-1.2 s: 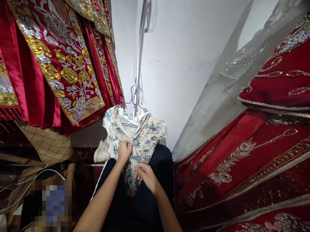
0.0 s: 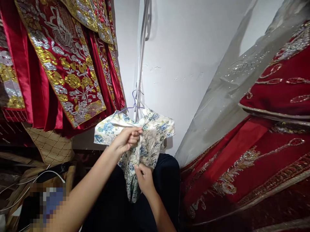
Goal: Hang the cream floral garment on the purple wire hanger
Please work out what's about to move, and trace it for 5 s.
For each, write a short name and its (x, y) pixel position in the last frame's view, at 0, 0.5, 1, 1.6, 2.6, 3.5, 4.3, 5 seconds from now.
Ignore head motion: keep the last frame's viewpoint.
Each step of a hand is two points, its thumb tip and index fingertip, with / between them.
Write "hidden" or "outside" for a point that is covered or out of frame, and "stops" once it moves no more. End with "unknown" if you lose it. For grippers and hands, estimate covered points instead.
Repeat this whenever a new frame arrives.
cream floral garment: (139, 148) (140, 147) (138, 144) (138, 147) (137, 146) (135, 152) (143, 148) (138, 158)
left hand: (143, 128)/(140, 130) (137, 118)/(133, 119) (129, 106)/(128, 112) (138, 130)/(136, 130) (138, 124)/(137, 130) (141, 126)/(137, 129) (135, 137)/(133, 137) (112, 123)/(113, 125)
right hand: (135, 166)/(142, 175) (132, 178)/(139, 187) (134, 181)/(139, 191) (130, 183)/(132, 195) (129, 182)/(132, 191) (140, 139)/(137, 135) (175, 109)/(173, 115) (169, 156)/(168, 157)

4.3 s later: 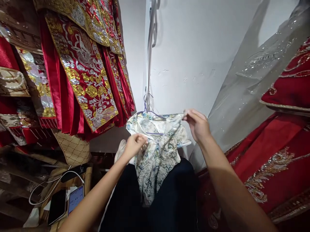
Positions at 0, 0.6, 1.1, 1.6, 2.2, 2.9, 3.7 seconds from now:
cream floral garment: (156, 151) (152, 160) (145, 180) (160, 197) (150, 173) (148, 163) (149, 163)
purple wire hanger: (147, 117) (147, 117) (147, 117) (147, 117) (147, 117) (147, 117) (156, 121)
left hand: (148, 140)/(146, 139) (125, 127)/(126, 128) (143, 160)/(144, 160) (162, 173)/(170, 170) (134, 186)/(134, 183) (119, 145)/(124, 144) (130, 127)/(133, 121)
right hand: (187, 111)/(185, 116) (184, 159)/(182, 160) (155, 156)/(147, 167) (151, 175)/(148, 174) (166, 135)/(161, 123) (167, 141)/(167, 141) (160, 145)/(156, 145)

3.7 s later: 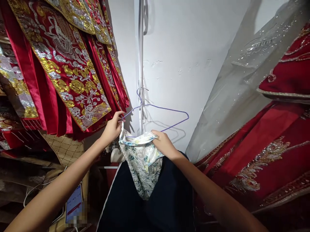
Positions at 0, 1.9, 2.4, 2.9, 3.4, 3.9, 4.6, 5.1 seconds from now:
cream floral garment: (144, 160) (147, 136) (118, 193) (148, 148) (137, 152) (135, 153) (137, 149) (139, 149)
purple wire hanger: (148, 116) (133, 100) (123, 139) (155, 109) (137, 122) stops
left hand: (123, 124)/(126, 117) (121, 111)/(120, 112) (135, 117)/(142, 126) unknown
right hand: (155, 140)/(151, 141) (192, 98)/(169, 101) (148, 130)/(148, 123) (183, 115)/(181, 119) (174, 142)/(176, 141) (141, 161)/(141, 172) (144, 149)/(143, 155) (145, 129)/(144, 135)

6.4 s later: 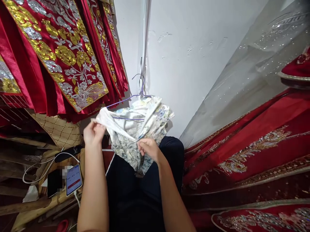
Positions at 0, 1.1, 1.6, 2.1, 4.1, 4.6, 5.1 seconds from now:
cream floral garment: (136, 134) (141, 154) (146, 167) (131, 143) (145, 136) (145, 144) (127, 151)
purple wire hanger: (137, 103) (137, 103) (137, 103) (137, 103) (137, 103) (136, 101) (118, 121)
left hand: (98, 117)/(98, 121) (148, 139)/(149, 140) (137, 147)/(140, 155) (111, 138)/(111, 142) (124, 98)/(119, 103) (144, 114)/(143, 111) (108, 118)/(115, 119)
right hand: (138, 145)/(139, 151) (154, 131)/(146, 144) (143, 162)/(139, 158) (147, 111)/(145, 112) (181, 103)/(171, 112) (162, 146)/(157, 143) (162, 121)/(156, 119)

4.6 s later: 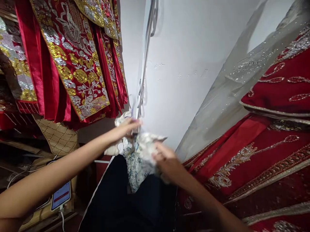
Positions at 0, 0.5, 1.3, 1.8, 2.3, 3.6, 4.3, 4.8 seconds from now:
cream floral garment: (138, 153) (122, 160) (138, 144) (135, 144) (138, 143) (145, 144) (133, 158) (137, 168)
purple wire hanger: (133, 116) (116, 131) (137, 117) stops
left hand: (139, 127)/(138, 124) (108, 128)/(114, 129) (142, 153)/(139, 159) (144, 158)/(147, 151) (140, 120)/(139, 116) (134, 140)/(134, 131) (112, 135)/(112, 135) (139, 164)/(141, 158)
right hand: (153, 156)/(149, 153) (155, 134)/(150, 132) (172, 134)/(170, 132) (135, 166)/(136, 167) (136, 159)/(140, 165) (172, 114)/(170, 118) (162, 150)/(161, 151) unknown

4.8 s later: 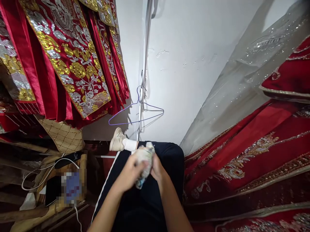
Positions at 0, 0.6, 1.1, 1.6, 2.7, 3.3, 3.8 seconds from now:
cream floral garment: (144, 163) (150, 184) (136, 148) (139, 149) (141, 147) (144, 140) (145, 138)
left hand: (146, 159)/(148, 152) (151, 153)/(152, 162) (119, 141)/(118, 141) (111, 125)/(114, 125) (121, 114)/(125, 117) (115, 111)/(113, 114) (122, 111)/(122, 114)

